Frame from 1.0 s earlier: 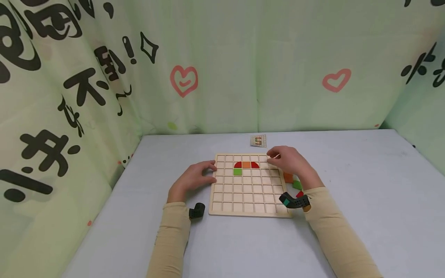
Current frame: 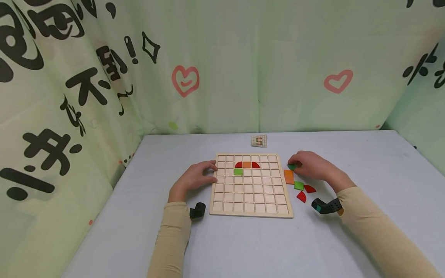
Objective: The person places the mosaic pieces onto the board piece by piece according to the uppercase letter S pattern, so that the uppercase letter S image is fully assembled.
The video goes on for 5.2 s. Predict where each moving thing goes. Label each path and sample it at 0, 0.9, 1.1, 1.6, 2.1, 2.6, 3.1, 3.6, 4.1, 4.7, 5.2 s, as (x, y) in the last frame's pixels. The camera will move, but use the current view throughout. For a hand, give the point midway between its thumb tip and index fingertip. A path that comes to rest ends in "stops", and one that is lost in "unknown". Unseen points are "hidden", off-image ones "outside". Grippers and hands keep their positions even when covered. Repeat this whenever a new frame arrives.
dark green quarter-circle tile: (292, 167) (293, 166) (290, 164) (265, 170) (241, 178) stops
right hand: (294, 168) (296, 168) (293, 166) (270, 171) (247, 178) stops

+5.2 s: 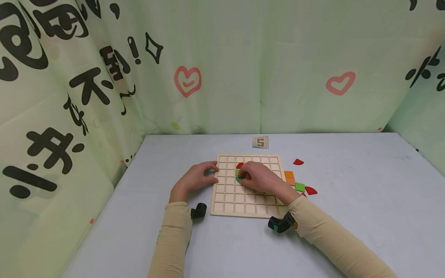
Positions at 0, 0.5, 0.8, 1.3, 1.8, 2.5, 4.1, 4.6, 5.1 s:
orange square tile: (289, 175) (289, 175) (289, 175) (289, 175) (289, 175) (289, 174) (293, 166) (280, 158) (261, 158)
right hand: (245, 180) (249, 175) (271, 159) (302, 156) (299, 169) (293, 174) (294, 165) (283, 159) (266, 158)

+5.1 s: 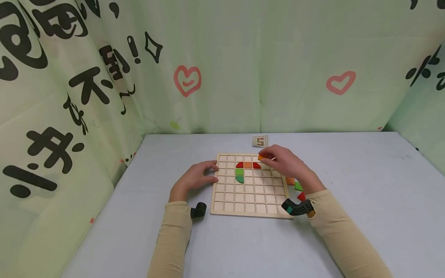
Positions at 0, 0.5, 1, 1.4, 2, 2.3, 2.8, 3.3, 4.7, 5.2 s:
orange square tile: (261, 158) (254, 164) (249, 178) stops
right hand: (266, 158) (259, 164) (253, 177) (253, 178) (254, 179) (254, 179) (254, 179) (266, 168) (300, 161) (298, 166)

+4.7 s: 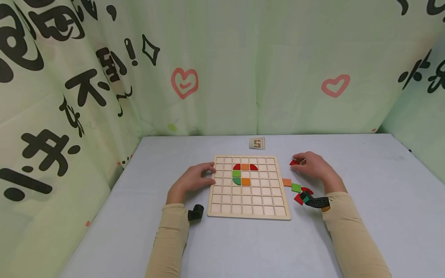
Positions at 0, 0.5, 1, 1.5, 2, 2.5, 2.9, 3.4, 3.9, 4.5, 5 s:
red quarter-circle tile: (294, 163) (297, 164) (291, 168) (291, 167) (288, 165) (268, 171) (258, 178) (254, 182) stops
right hand: (296, 163) (294, 168) (294, 168) (293, 168) (290, 167) (272, 172) (262, 178) (261, 180) (260, 181) (260, 181) (269, 176)

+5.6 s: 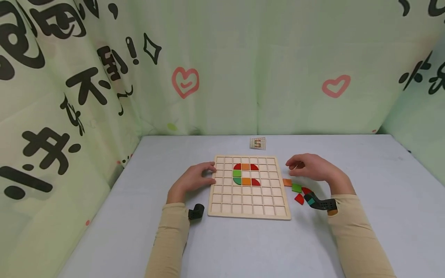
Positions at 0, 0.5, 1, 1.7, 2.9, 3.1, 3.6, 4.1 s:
light green square tile: (296, 188) (296, 188) (296, 187) (297, 186) (279, 179) (272, 175) (260, 177) (257, 184)
right hand: (292, 170) (296, 180) (299, 186) (299, 187) (282, 180) (276, 176) (264, 178) (261, 185)

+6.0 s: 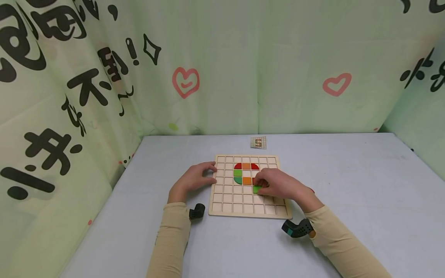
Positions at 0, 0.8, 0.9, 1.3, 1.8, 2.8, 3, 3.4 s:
right hand: (261, 188) (261, 189) (261, 189) (263, 186) (290, 184) (310, 194) stops

